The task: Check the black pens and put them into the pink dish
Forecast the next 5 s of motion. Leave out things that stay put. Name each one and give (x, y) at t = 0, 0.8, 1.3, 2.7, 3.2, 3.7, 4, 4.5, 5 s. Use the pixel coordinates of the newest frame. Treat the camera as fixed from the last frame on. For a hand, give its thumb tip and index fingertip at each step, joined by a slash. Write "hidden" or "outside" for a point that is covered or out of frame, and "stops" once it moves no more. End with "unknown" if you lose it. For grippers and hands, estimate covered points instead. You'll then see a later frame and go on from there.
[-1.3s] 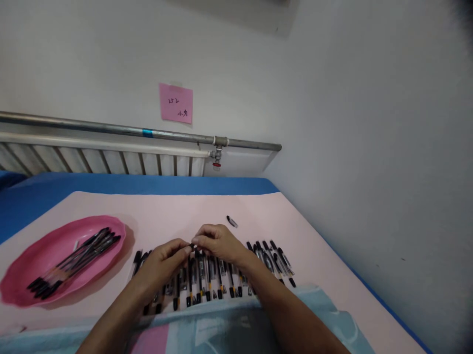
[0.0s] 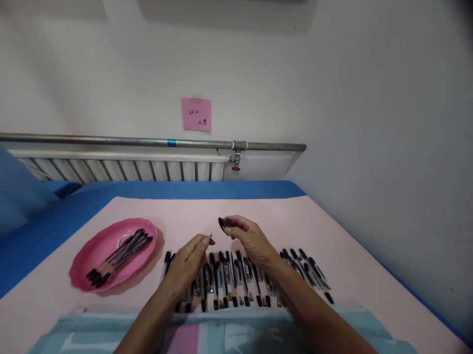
black gel pen: (206, 243) (211, 246) (189, 239) hidden hidden hidden hidden hidden hidden
black pen cap: (223, 225) (218, 236) (196, 233) hidden hidden hidden hidden hidden hidden
black gel pen: hidden hidden hidden hidden hidden (210, 266) (229, 264) (226, 266) (222, 266)
left hand: (208, 238)/(215, 243) (218, 251)/(221, 247) (193, 239)/(196, 239) unknown
right hand: (226, 228)/(224, 220) (222, 231)/(219, 230) (211, 240)/(208, 233) (225, 264)/(219, 263) (225, 269)/(218, 270) (218, 264)/(213, 272) (224, 253)/(222, 265) (220, 260)/(223, 276) (214, 268)/(222, 284)

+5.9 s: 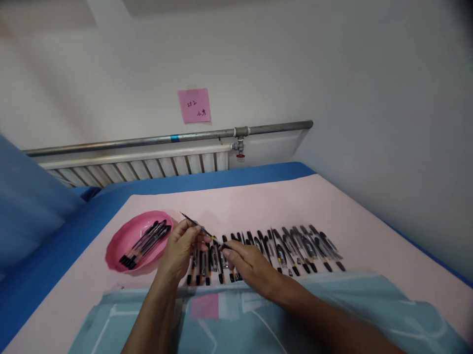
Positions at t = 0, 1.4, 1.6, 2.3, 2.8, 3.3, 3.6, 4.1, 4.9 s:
left hand: (201, 226)/(200, 227) (202, 227)/(202, 229) (202, 227)/(202, 229) (202, 227)/(202, 227) (203, 226)/(202, 226) (202, 225)/(201, 226) (201, 226)/(201, 226) (202, 227)/(203, 228) (186, 260)/(181, 265)
right hand: (226, 250)/(230, 263) (226, 251)/(227, 262) (226, 252)/(223, 259) (226, 249)/(225, 257) (231, 243)/(238, 257) stops

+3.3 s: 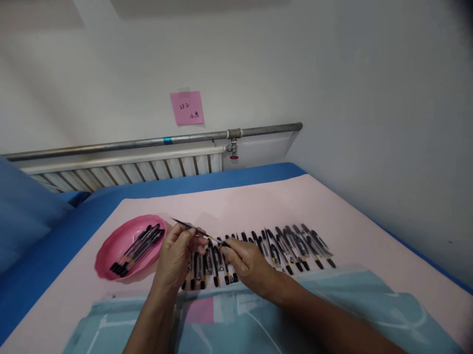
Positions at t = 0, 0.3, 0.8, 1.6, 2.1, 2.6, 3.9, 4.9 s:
left hand: (195, 228)/(195, 229) (195, 229)/(195, 229) (196, 230)/(196, 231) (180, 264)/(176, 269) (181, 273)/(178, 277) (194, 246)/(195, 243) (215, 243)/(216, 240) (220, 245)/(218, 245)

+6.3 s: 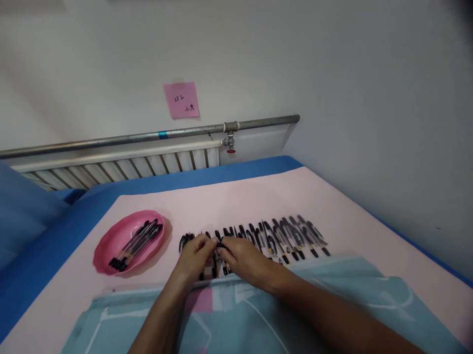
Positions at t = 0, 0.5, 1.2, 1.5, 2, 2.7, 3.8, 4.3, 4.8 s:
black gel pen: (223, 246) (223, 248) (223, 242) (224, 236) (226, 235) (223, 244) (221, 246) (214, 239) (102, 231)
black pen cap: (183, 243) (183, 243) (183, 243) (183, 243) (181, 241) (189, 228) (212, 240) (209, 231) (98, 222)
left hand: (217, 238)/(212, 250) (219, 240)/(213, 250) (218, 240)/(218, 245) (208, 235)/(210, 236) (179, 243)/(178, 247) (195, 231)/(194, 227) (222, 243)/(219, 246) (222, 239)/(224, 236) (111, 224)/(108, 219)
right hand: (221, 248)/(220, 253) (221, 249)/(218, 256) (221, 243)/(224, 253) (222, 238)/(229, 248) (222, 238)/(232, 248) (218, 247)/(226, 255) (219, 255)/(212, 244) (218, 257)/(209, 235) (214, 260)/(208, 250)

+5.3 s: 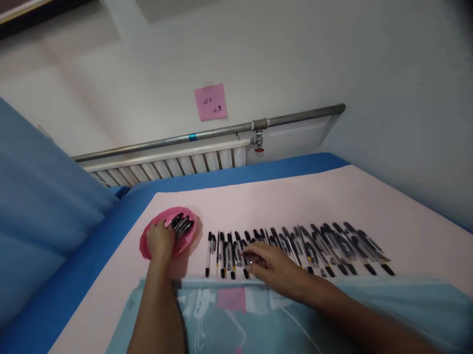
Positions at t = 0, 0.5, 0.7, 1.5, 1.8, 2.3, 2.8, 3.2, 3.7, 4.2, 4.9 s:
black gel pen: (208, 254) (210, 254) (204, 253) (255, 256) (255, 256) (254, 258) (261, 282) (259, 292) stops
thin pen ink refill: (218, 251) (218, 251) (218, 251) (218, 251) (218, 251) (218, 244) (222, 230) (226, 230) (228, 231) (234, 236) hidden
left hand: (168, 223)/(165, 219) (209, 254)/(207, 254) (203, 256)/(201, 261) (216, 245)/(215, 250) (217, 247)/(214, 251) (215, 246)/(211, 251) (220, 229)/(218, 235) (226, 230)/(222, 231) (228, 231)/(224, 231) (236, 244)/(232, 246) (218, 252)/(219, 252)
right hand: (251, 265)/(243, 260) (253, 263)/(244, 261) (253, 264)/(245, 262) (255, 237)/(257, 248) (254, 240)/(257, 251) (252, 243)/(257, 254) (245, 259)/(254, 268) (241, 270)/(251, 279) (242, 272)/(252, 279) (242, 269)/(249, 277) (241, 270)/(254, 277)

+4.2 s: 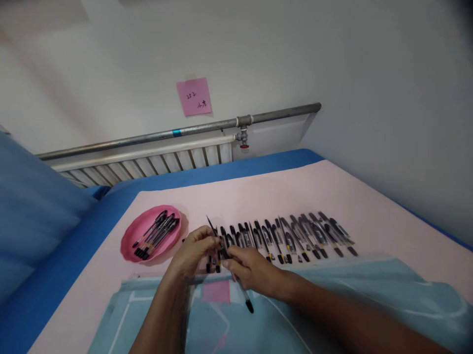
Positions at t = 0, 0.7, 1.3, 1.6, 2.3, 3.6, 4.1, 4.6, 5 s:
left hand: (220, 238)/(216, 240) (204, 247)/(205, 248) (201, 249)/(201, 253) (202, 239)/(202, 238) (212, 233)/(211, 231) (216, 239)/(219, 237) (226, 237)/(222, 243) stops

